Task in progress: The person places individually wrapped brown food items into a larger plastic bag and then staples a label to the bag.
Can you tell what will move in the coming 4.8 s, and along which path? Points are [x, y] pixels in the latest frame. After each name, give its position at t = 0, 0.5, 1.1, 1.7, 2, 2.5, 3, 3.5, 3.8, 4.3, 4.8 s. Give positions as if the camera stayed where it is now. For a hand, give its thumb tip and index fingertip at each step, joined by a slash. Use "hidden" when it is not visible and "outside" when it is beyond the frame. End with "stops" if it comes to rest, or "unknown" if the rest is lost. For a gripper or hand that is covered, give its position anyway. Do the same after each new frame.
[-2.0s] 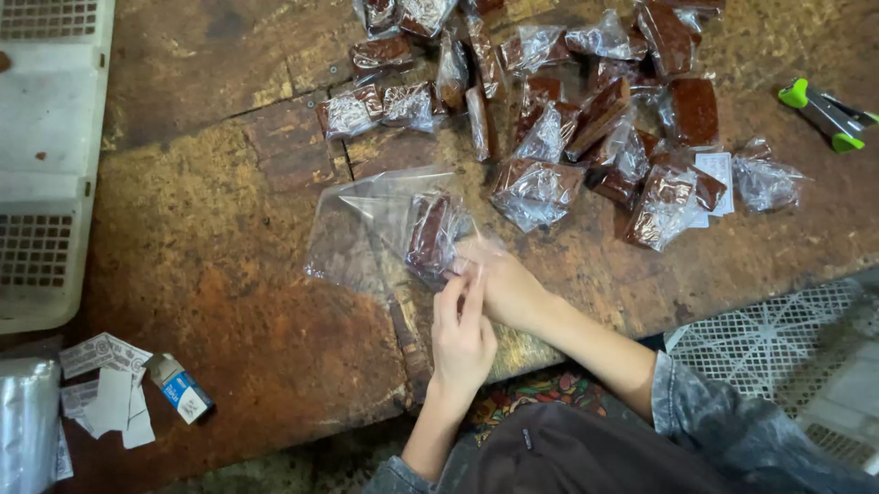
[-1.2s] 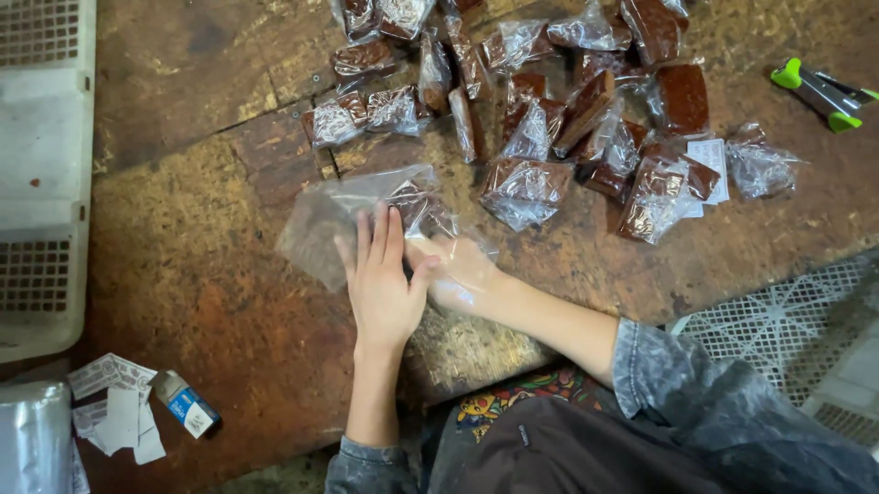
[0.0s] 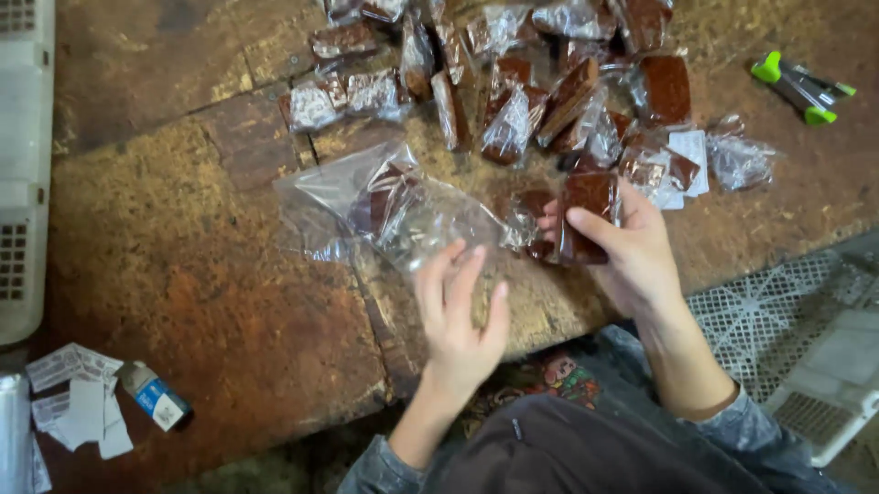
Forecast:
large clear plastic bag: [385, 213] [379, 217] [365, 213] [362, 217] [367, 219] [372, 214] [366, 216] [357, 209] [355, 213] [366, 216] [366, 216]
wrapped brown food pieces: [387, 203] [387, 203] [382, 198] [381, 209] [382, 209] [378, 200] [354, 195] stops
wrapped brown food pieces: [584, 220] [517, 263] [487, 254] [474, 296] [473, 263] [436, 229] [402, 223] [408, 205] [405, 207] stops
wrapped brown food piece: [569, 100] [569, 100] [569, 100] [569, 100] [569, 100] [569, 100] [569, 100] [569, 100] [560, 112] [542, 268] [568, 249]
wrapped brown food piece: [511, 126] [511, 126] [511, 126] [511, 126] [511, 126] [511, 126] [511, 126] [511, 126] [511, 126] [520, 146] [507, 262]
left hand: [505, 280]/[485, 249] [464, 288]/[463, 292] [446, 285]/[457, 253] [418, 267]/[416, 260] [432, 285]/[446, 269] [451, 279]/[465, 264] [457, 303]/[466, 283] [426, 221]/[407, 169] [441, 176]/[400, 125] [532, 180]/[522, 142] [504, 251]/[498, 230]
right hand: [570, 215]/[572, 191] [516, 290]/[498, 269] [481, 233]/[475, 216] [475, 284]/[443, 257] [460, 241]/[453, 225] [439, 262]/[450, 257] [422, 263]/[422, 252] [435, 233]/[434, 236] [559, 129]/[566, 51] [526, 296]/[526, 261] [551, 270]/[576, 210]

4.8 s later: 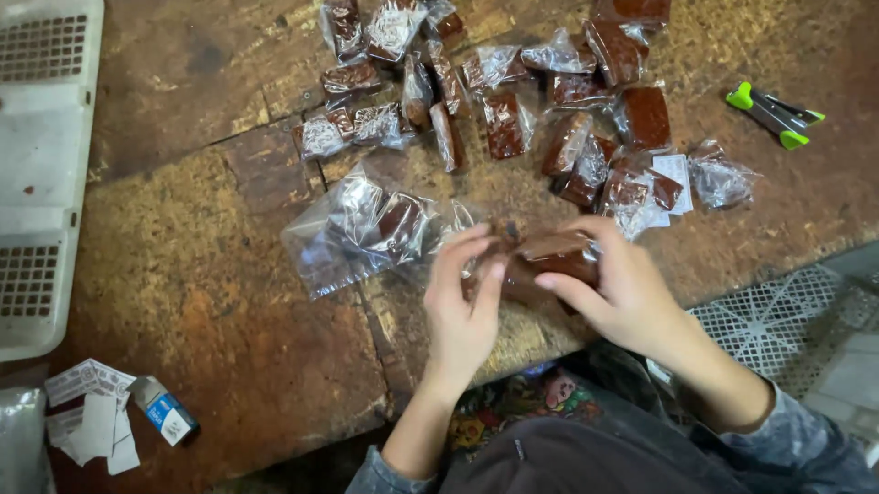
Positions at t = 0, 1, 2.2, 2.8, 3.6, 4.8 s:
large clear plastic bag: [374, 231] [367, 233] [371, 224] [345, 215] [341, 221] [355, 217]
wrapped brown food pieces: [357, 210] [352, 212] [346, 205] [320, 198] [318, 203] [336, 197]
wrapped brown food pieces: [401, 224] [400, 228] [384, 218] [359, 202] [355, 210] [374, 208]
wrapped brown food piece: [556, 261] [474, 263] [427, 246] [393, 218] [389, 229] hidden
wrapped brown food piece: [497, 272] [468, 270] [420, 253] hidden hidden hidden
wrapped brown food piece: [445, 137] [445, 137] [445, 137] [445, 137] [465, 151] hidden
wrapped brown food piece: [504, 125] [504, 125] [504, 125] [504, 125] [556, 180] hidden
left hand: [495, 263]/[489, 243] [459, 288]/[460, 248] [456, 285]/[468, 250] [426, 266]/[395, 217] [470, 187]/[453, 163] [444, 240]/[433, 213]
right hand: [541, 281]/[563, 225] [455, 243]/[443, 226] [449, 269]/[449, 268] [438, 274]/[442, 265] [569, 176]/[540, 171] [450, 292]/[441, 284]

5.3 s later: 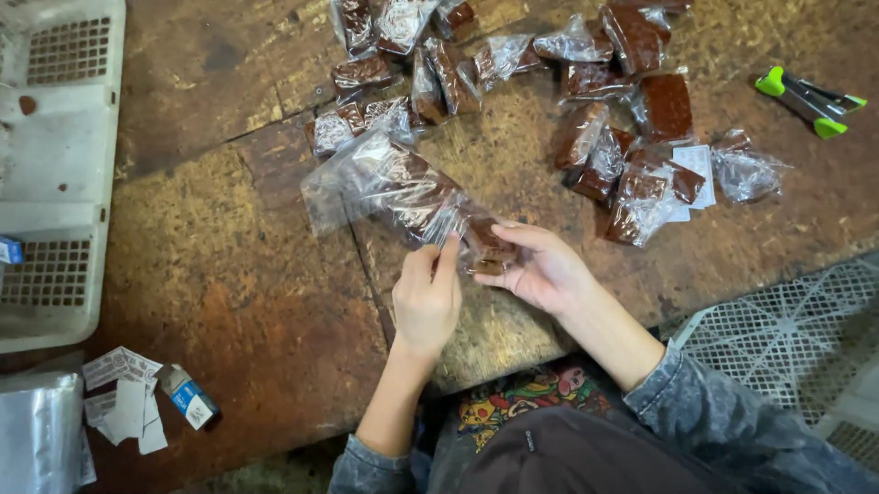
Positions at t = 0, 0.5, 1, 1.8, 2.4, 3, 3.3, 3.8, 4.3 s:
large clear plastic bag: [391, 195] [397, 186] [352, 186] [386, 211] [386, 210] [404, 217] [404, 217] [404, 217] [395, 213]
wrapped brown food pieces: [374, 167] [359, 170] [319, 177] [333, 193] [321, 183] stops
wrapped brown food pieces: [408, 185] [394, 186] [357, 192] [357, 191] [357, 190] [361, 199] stops
wrapped brown food piece: [433, 213] [429, 206] [395, 207] hidden hidden hidden [405, 216] stops
wrapped brown food piece: [481, 244] [464, 223] [428, 216] hidden hidden hidden hidden hidden hidden
wrapped brown food piece: [492, 244] [474, 216] hidden hidden hidden hidden hidden hidden hidden
wrapped brown food piece: [633, 37] [633, 37] [633, 37] [633, 37] [613, 28] [531, 203] stops
wrapped brown food piece: [426, 86] [426, 86] [426, 86] [426, 86] [426, 86] [428, 75] [354, 123] [572, 274] [602, 322]
wrapped brown food piece: [452, 77] [452, 77] [452, 77] [452, 77] [452, 77] [455, 65] [447, 63] [585, 279] [608, 308]
left hand: [445, 259]/[452, 242] [473, 265]/[482, 239] [469, 226]/[467, 237] [457, 222]/[451, 182] [418, 240]/[417, 174] [433, 101]/[418, 54] [371, 146]/[320, 122] [540, 323]/[531, 287] [489, 265]/[489, 278]
right hand: [493, 232]/[483, 219] [480, 251]/[491, 211] [446, 250]/[446, 230] [453, 278]/[447, 250] [596, 56]/outside [454, 121]/[448, 78] [443, 66]/[453, 60] [584, 314]/[588, 274] [621, 310]/[549, 285]

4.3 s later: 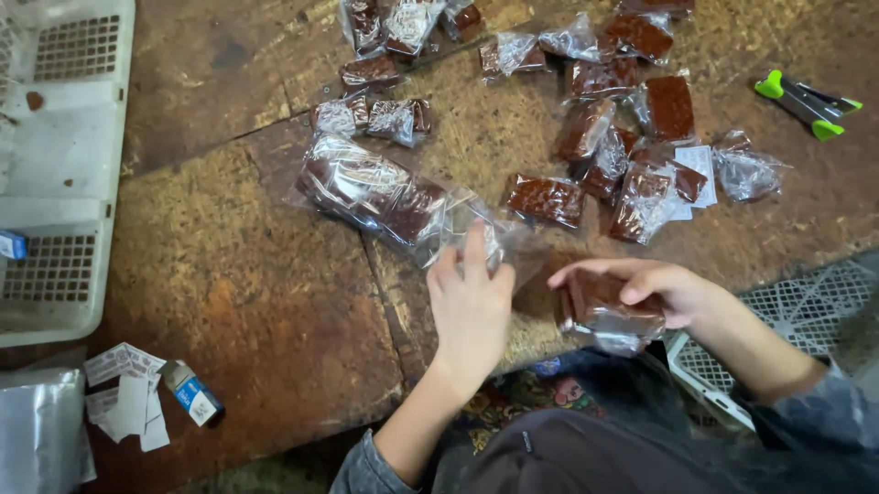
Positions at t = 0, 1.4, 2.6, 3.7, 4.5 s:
large clear plastic bag: [405, 206] [393, 212] [371, 201] [403, 205] [396, 205]
wrapped brown food pieces: [330, 173] [326, 173] [314, 159] [321, 154] [321, 154]
wrapped brown food pieces: [371, 192] [366, 197] [349, 181] stops
wrapped brown food piece: [415, 213] [407, 217] [383, 210] [390, 204] [390, 204]
wrapped brown food piece: [608, 316] [454, 247] hidden hidden hidden
wrapped brown food piece: [614, 302] [461, 241] hidden hidden hidden
left hand: [497, 259]/[496, 273] [506, 300]/[518, 272] [497, 264]/[434, 201] [511, 317]/[490, 274] [494, 297]/[479, 270]
right hand: [627, 304]/[555, 281] [479, 269]/[478, 262] [431, 294]/[428, 265] [672, 220]/[659, 155] [690, 223]/[683, 184]

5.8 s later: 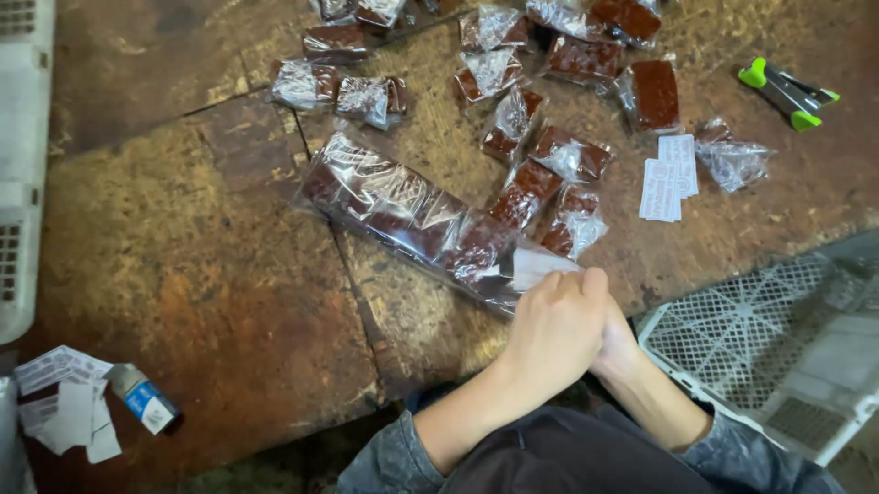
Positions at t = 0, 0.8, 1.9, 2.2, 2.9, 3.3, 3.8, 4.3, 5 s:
large clear plastic bag: [429, 226] [437, 226] [428, 223] [424, 225] [404, 201] [475, 227] [488, 233] [489, 248] [502, 264]
white paper label: [541, 270] [530, 270] [468, 223] [448, 232] [464, 251] [480, 273] hidden hidden hidden
wrapped brown food pieces: [336, 176] [353, 186] [345, 181] [347, 179] hidden hidden hidden hidden hidden
left hand: [596, 301]/[592, 300] [558, 330]/[490, 255] [485, 283]/[438, 239] [477, 279]/[430, 220] [440, 237]/[301, 170] [434, 211]/[425, 220] [487, 235]/[475, 255] [464, 227]/[434, 176] [493, 262]/[487, 272]
right hand: [544, 276]/[528, 271] [519, 278]/[531, 284] [492, 231]/[507, 279] [476, 228]/[502, 279] [519, 310]/[452, 299] [476, 214]/[477, 119] [498, 145]/[550, 114] [459, 270]/[483, 259] [536, 257]/[512, 242]

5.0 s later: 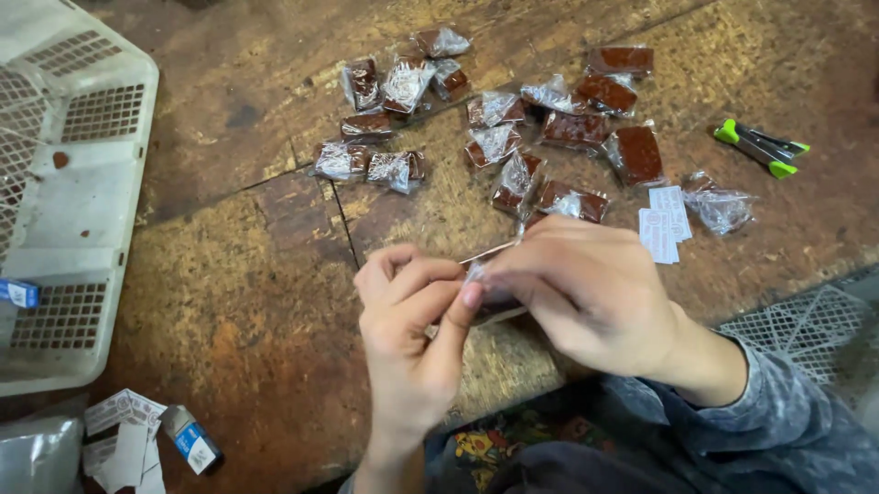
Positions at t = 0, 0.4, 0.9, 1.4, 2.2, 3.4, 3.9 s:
large clear plastic bag: [483, 288] [485, 289] [501, 327] [469, 293] [484, 284] [503, 318] [499, 299]
green and black stapler: [758, 148] [758, 148] [758, 148] [758, 148] [756, 150] [639, 374] [654, 216]
left hand: [478, 287]/[476, 298] [490, 334]/[486, 318] [506, 363]/[486, 365] [437, 303]/[445, 295] [469, 299]/[456, 301] [511, 345]/[463, 321] [491, 326]/[447, 285]
right hand: [505, 279]/[488, 269] [532, 339]/[489, 296] [549, 358]/[516, 351] [505, 311]/[466, 276] [739, 144]/[776, 147] [626, 416]/[595, 358] [596, 331]/[593, 250]

